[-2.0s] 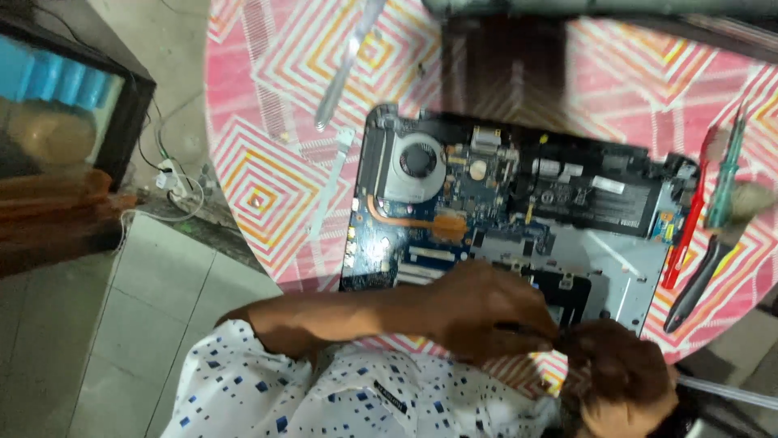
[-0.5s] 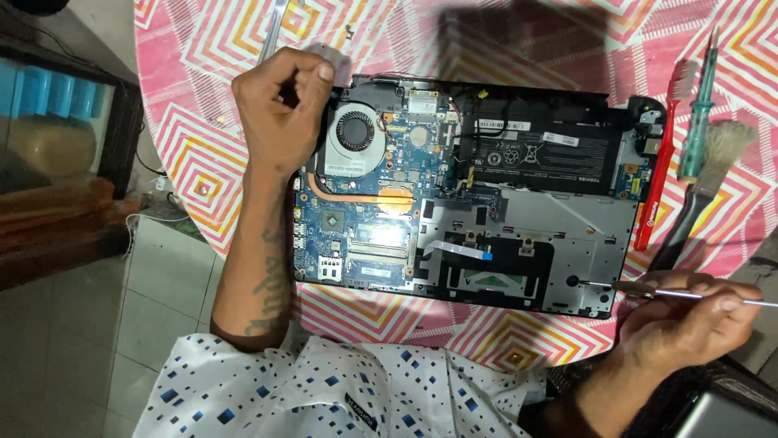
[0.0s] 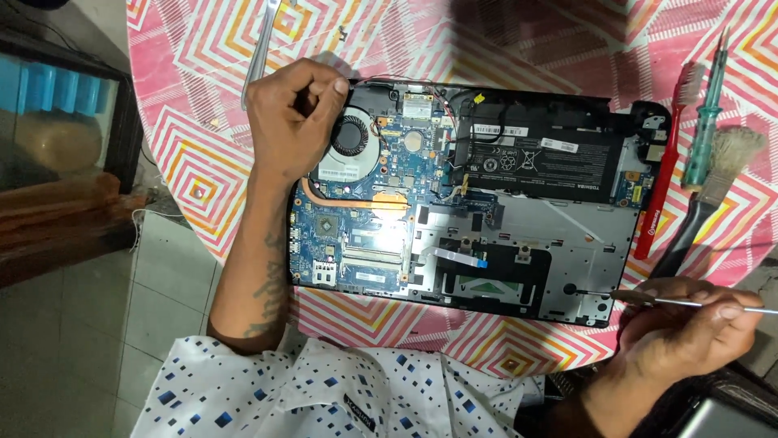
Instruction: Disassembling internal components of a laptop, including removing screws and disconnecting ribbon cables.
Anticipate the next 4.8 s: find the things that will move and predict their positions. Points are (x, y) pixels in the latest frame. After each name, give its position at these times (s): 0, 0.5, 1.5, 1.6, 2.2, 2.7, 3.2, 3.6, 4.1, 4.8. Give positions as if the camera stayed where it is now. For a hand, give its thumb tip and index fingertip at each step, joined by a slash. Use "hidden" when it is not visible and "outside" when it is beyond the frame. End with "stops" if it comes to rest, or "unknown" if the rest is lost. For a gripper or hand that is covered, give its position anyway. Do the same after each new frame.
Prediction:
long screwdriver with blue and white handle: (717, 307) (719, 306) (728, 302) (724, 303) (709, 303) (649, 306) (547, 193) (490, 42) (461, 28) (451, 31)
left hand: (342, 75)/(342, 87) (346, 78)/(344, 90) (344, 73)/(343, 85) (343, 76)/(346, 85) (198, 47)/(217, 49) (454, 328)/(477, 288) (243, 190)/(258, 182) (237, 178)/(245, 178) (248, 178)/(251, 171) (243, 178)/(249, 171)
right hand: (731, 306)/(707, 309) (736, 306)/(708, 304) (733, 302)/(710, 301) (736, 304)/(714, 307) (747, 306)/(711, 306) (632, 313)/(621, 294) (503, 194)/(515, 177) (403, 47)/(412, 45) (383, 31)/(398, 25) (376, 41)/(393, 36)

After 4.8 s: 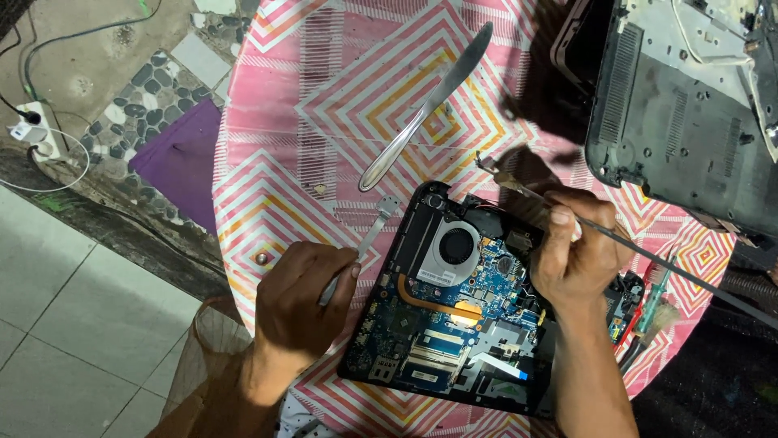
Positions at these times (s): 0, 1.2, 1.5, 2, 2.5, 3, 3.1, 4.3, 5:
long screwdriver with blue and white handle: (656, 259) outside outside outside outside outside outside (650, 418) (643, 411)
left hand: (350, 268)/(353, 259) (395, 286)/(391, 269) (476, 361)/(474, 356) (525, 390)/(531, 388) (533, 399)/(541, 396) (515, 418)/(521, 410) (513, 420)/(518, 410) (419, 344)/(415, 329) (421, 344)/(416, 326)
right hand: (567, 218)/(560, 206) (670, 437)/(635, 410) outside/(635, 421) outside/(637, 437) outside (595, 432)/(573, 424) (602, 430)/(576, 426) (567, 363)/(553, 358) (558, 359)/(549, 353)

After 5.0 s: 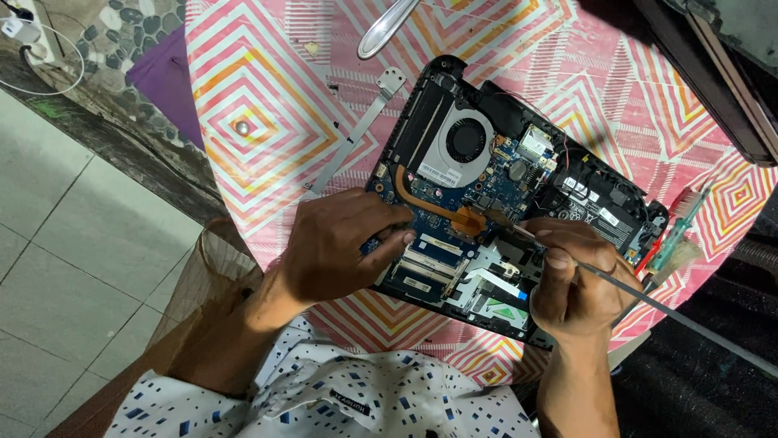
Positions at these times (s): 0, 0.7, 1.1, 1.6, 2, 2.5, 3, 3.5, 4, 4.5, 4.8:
long screwdriver with blue and white handle: (656, 305) (667, 291) (710, 276) (721, 286) (725, 273) (722, 283) (718, 294) (717, 268) (775, 323) (777, 318) (721, 225)
left hand: (412, 234)/(408, 221) (408, 239)/(406, 228) (598, 283)/(623, 268) (651, 324)/(697, 285) (650, 299)/(682, 279) (654, 324)/(690, 270) (663, 320)/(682, 285) (656, 307)/(679, 295) (677, 313)/(690, 293) (667, 310)/(673, 292) (662, 329)/(670, 322)
right hand: (565, 251)/(554, 249) (554, 235)/(543, 238) (558, 236)/(554, 224) (566, 235)/(572, 238) (550, 236)/(567, 250) (560, 238)/(570, 257) (567, 229)/(577, 261) (553, 212)/(555, 229) outside outside (490, 309)/(499, 295)

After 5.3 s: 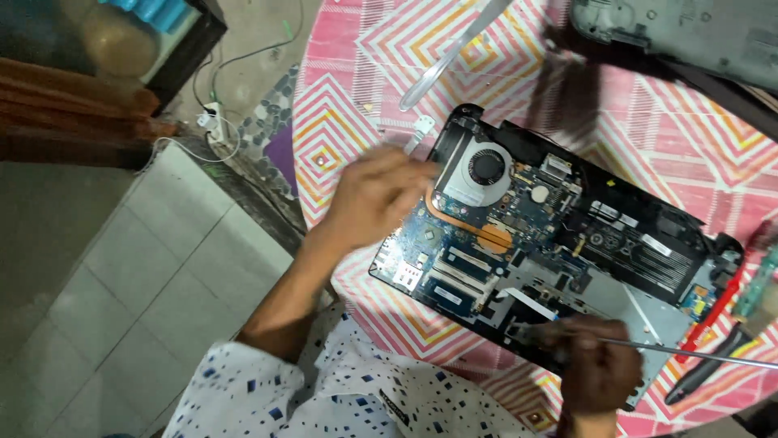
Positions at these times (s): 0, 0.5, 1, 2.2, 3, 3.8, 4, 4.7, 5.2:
long screwdriver with blue and white handle: (681, 352) (694, 354) (713, 363) outside outside outside outside outside (722, 396)
left hand: (424, 187)/(437, 176) (393, 166)/(395, 152) (394, 163)/(392, 159) (571, 379)/(588, 383) (554, 329)/(558, 326) (546, 335)/(556, 327) (547, 336)/(555, 331) (538, 330)/(543, 326) (474, 270)/(493, 260)
right hand: (588, 333)/(573, 323) (614, 323)/(597, 316) (608, 322)/(587, 312) (694, 407)/(675, 404) (646, 392)/(645, 383) (650, 395)/(631, 376) (652, 392)/(638, 382) (644, 396)/(630, 381) (597, 319)/(592, 316)

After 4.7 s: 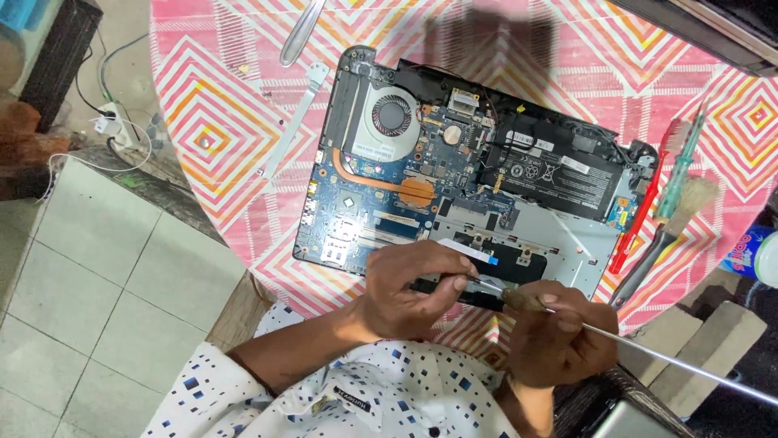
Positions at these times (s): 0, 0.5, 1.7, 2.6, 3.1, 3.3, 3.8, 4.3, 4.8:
long screwdriver with blue and white handle: (656, 354) (636, 303) (592, 269) (612, 284) (659, 282) (662, 274) (655, 279) (601, 277) (579, 294)
left hand: (460, 279)/(467, 273) (394, 230)/(413, 215) (388, 224)/(412, 203) (521, 243)/(521, 254) (488, 227)/(518, 252) (521, 235)/(509, 242) (512, 266)/(537, 252) (471, 269)/(515, 260) (467, 308)/(502, 278)
right hand: (569, 320)/(557, 307) (519, 254)/(516, 252) (469, 229)/(462, 223) (473, 274)/(477, 280) (497, 258)/(502, 264) (499, 270)/(505, 277) (497, 379)/(515, 388) (475, 246)/(500, 263) (459, 244)/(466, 234)

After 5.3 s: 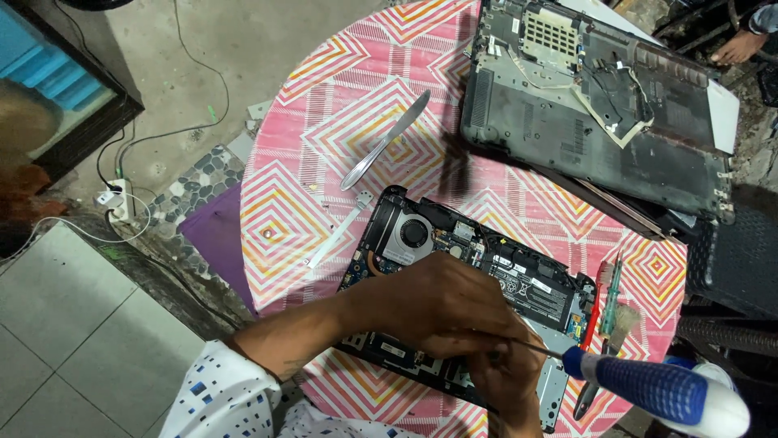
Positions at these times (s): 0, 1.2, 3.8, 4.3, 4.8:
long screwdriver with blue and white handle: (562, 356) (579, 354) (585, 362) (583, 377) (577, 380)
left hand: (505, 346)/(531, 342) (513, 344)/(517, 330) (503, 338)/(501, 334) (504, 346)/(508, 344) (502, 347)/(502, 345)
right hand: (481, 331)/(493, 357) (477, 323)/(487, 342) outside/(771, 385) outside/(762, 435) outside/(720, 415)

